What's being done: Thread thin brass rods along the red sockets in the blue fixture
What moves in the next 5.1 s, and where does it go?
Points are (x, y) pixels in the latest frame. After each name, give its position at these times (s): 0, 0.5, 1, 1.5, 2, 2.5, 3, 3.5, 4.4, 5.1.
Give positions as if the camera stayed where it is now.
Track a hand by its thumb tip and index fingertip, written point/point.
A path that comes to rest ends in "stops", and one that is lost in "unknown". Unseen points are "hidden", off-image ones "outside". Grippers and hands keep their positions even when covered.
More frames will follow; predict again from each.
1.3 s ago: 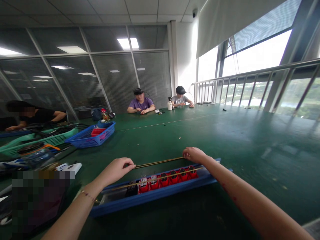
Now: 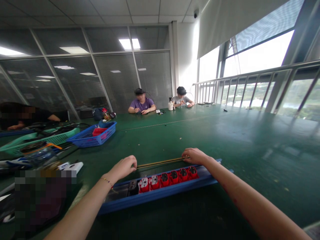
thin brass rod: (160, 161) (161, 163) (162, 159) (164, 155) (165, 158) (164, 171) (163, 174) (164, 173) (170, 160) (157, 164)
thin brass rod: (160, 163) (161, 164) (162, 159) (164, 155) (165, 159) (164, 172) (164, 176) (164, 175) (167, 175) (164, 176)
thin brass rod: (160, 164) (160, 165) (161, 160) (162, 156) (161, 162) (157, 178) (157, 181) stops
left hand: (136, 169)/(135, 170) (133, 170)/(138, 169) (137, 162)/(140, 161) (140, 163)/(143, 163) (135, 166)/(139, 162) (131, 176)/(134, 175) (133, 180)/(136, 182) (133, 180)/(136, 181) (133, 180)/(136, 179) (127, 182)/(124, 189)
right hand: (185, 160)/(182, 158) (188, 159)/(183, 158) (189, 159)/(185, 158) (189, 151)/(187, 150) (192, 156)/(190, 152) (194, 161)/(192, 163) (193, 166)/(192, 168) (193, 166)/(199, 172) (197, 151)/(200, 155) (189, 157)/(183, 158)

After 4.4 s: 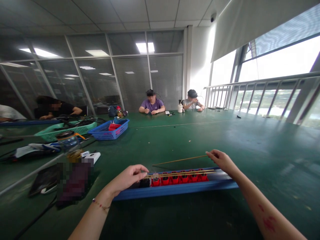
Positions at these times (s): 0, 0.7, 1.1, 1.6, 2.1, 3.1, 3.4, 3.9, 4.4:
thin brass rod: (181, 160) (167, 162) (166, 163) (168, 163) stops
thin brass rod: (178, 173) (175, 174) (174, 167) (162, 153) (169, 162) stops
thin brass rod: (178, 175) (178, 175) (178, 175) (178, 175) (178, 175) (177, 171) (184, 154) (173, 162) (170, 163)
left hand: (147, 173)/(149, 174) (141, 174)/(138, 181) (142, 163)/(140, 169) (129, 153)/(131, 151) (141, 159)/(141, 158) (151, 167)/(148, 168) (149, 167)/(149, 168) (151, 164)/(150, 166) (150, 167)/(149, 165)
right hand: (208, 154)/(210, 159) (198, 160)/(192, 160) (199, 160)/(192, 161) (196, 156)/(193, 156) (204, 162)/(204, 163) (210, 164)/(210, 169) (214, 152)/(214, 159) (198, 161)/(200, 161) (192, 159)/(187, 156)

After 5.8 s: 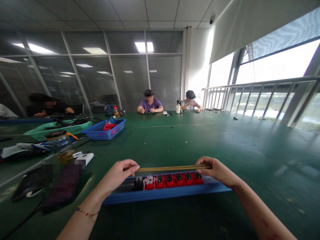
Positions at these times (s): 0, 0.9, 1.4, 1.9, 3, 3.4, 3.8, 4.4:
thin brass rod: (171, 167) (169, 173) (169, 174) (169, 174) (184, 160) (176, 162) (165, 164) (164, 165)
thin brass rod: (171, 169) (169, 176) (169, 176) (169, 176) (174, 176) (174, 176) (169, 176) (171, 172)
thin brass rod: (171, 170) (168, 178) stops
left hand: (139, 166)/(140, 169) (141, 175)/(141, 179) (141, 176)/(141, 178) (142, 175)/(142, 178) (141, 176)/(143, 174) (141, 176)/(142, 175) (136, 175)/(135, 178) (136, 169)/(134, 174)
right hand: (199, 170)/(197, 167) (197, 170)/(196, 172) (197, 170)/(196, 171) (197, 169)/(196, 171) (218, 155)/(215, 154) (207, 158)/(204, 156) (194, 162)/(192, 162) (193, 163)/(191, 163)

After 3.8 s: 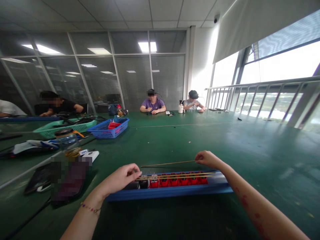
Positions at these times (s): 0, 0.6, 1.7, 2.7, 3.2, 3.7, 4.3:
thin brass rod: (169, 163) (168, 164) (170, 164) (175, 163) (176, 163) (175, 164) (172, 162)
thin brass rod: (174, 175) (176, 171) (170, 160) (175, 163) (176, 164) (175, 164) (172, 163)
thin brass rod: (174, 178) (174, 178) (174, 178) (173, 176) (190, 151) (177, 160) (172, 162)
left hand: (142, 173)/(140, 176) (141, 168)/(140, 172) (149, 161)/(147, 162) (150, 164)/(149, 165) (150, 164)/(149, 165) (149, 164)/(151, 159) (149, 163)/(149, 164)
right hand: (198, 162)/(196, 162) (197, 163)/(195, 163) (197, 164)/(193, 160) (209, 177)/(209, 178) (218, 145)/(219, 153) (205, 159)/(204, 160) (197, 163)/(195, 161)

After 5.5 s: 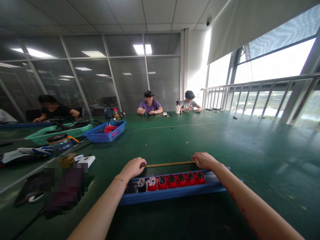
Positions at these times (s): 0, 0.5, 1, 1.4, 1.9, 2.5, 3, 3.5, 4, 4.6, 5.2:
thin brass rod: (170, 163) (169, 164) (170, 160) (170, 159) (170, 159) (169, 158) (171, 174) (171, 175) (172, 176) (179, 170) (176, 166)
thin brass rod: (170, 164) (169, 165) (170, 160) (170, 160) (170, 160) (169, 160) (171, 176) stops
thin brass rod: (170, 165) (169, 165) (170, 161) (170, 160) (170, 160) (169, 161) (171, 177) (171, 179) stops
left hand: (144, 167)/(147, 166) (142, 168)/(146, 168) (142, 166)/(145, 167) (145, 163)/(147, 163) (147, 163)/(148, 162) (140, 159)/(143, 158) (138, 175)/(140, 172) (140, 176)/(142, 176) stops
right hand: (198, 162)/(192, 161) (199, 162)/(194, 162) (197, 159)/(195, 158) (197, 159)/(194, 158) (194, 161)/(192, 158) (198, 153)/(199, 155) (203, 168)/(204, 170) (202, 171)/(202, 172) (203, 171)/(201, 171) (216, 157)/(211, 154) (205, 161)/(203, 158)

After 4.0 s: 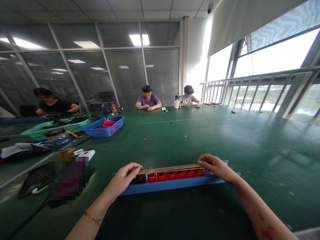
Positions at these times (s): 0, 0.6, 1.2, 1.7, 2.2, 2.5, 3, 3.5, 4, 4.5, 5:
thin brass rod: (170, 167) (177, 161) (174, 158) (166, 158) (167, 157) (166, 157) (167, 158) (167, 158) (167, 158) (167, 158) (172, 158)
thin brass rod: (170, 169) (171, 168) (171, 168) (171, 168) (169, 169) (170, 168) (168, 165) (153, 160) (160, 158) (168, 157) (171, 157)
left hand: (140, 168)/(143, 168) (140, 168)/(143, 168) (140, 168)/(143, 168) (133, 165)/(133, 172) (134, 169)/(130, 178) (134, 171)/(132, 178) (131, 165)/(132, 167) (116, 157)/(117, 158) (123, 157)/(124, 158) (139, 161)/(138, 162) (145, 163)/(145, 163)
right hand: (200, 162)/(199, 163) (213, 149)/(208, 147) (203, 153)/(200, 151) (194, 157)/(191, 157) (197, 155)/(191, 155) (197, 153)/(190, 154) (196, 154)/(190, 155) (196, 155)/(190, 155) (198, 151)/(199, 156) (207, 175)/(202, 167) (204, 164)/(203, 167)

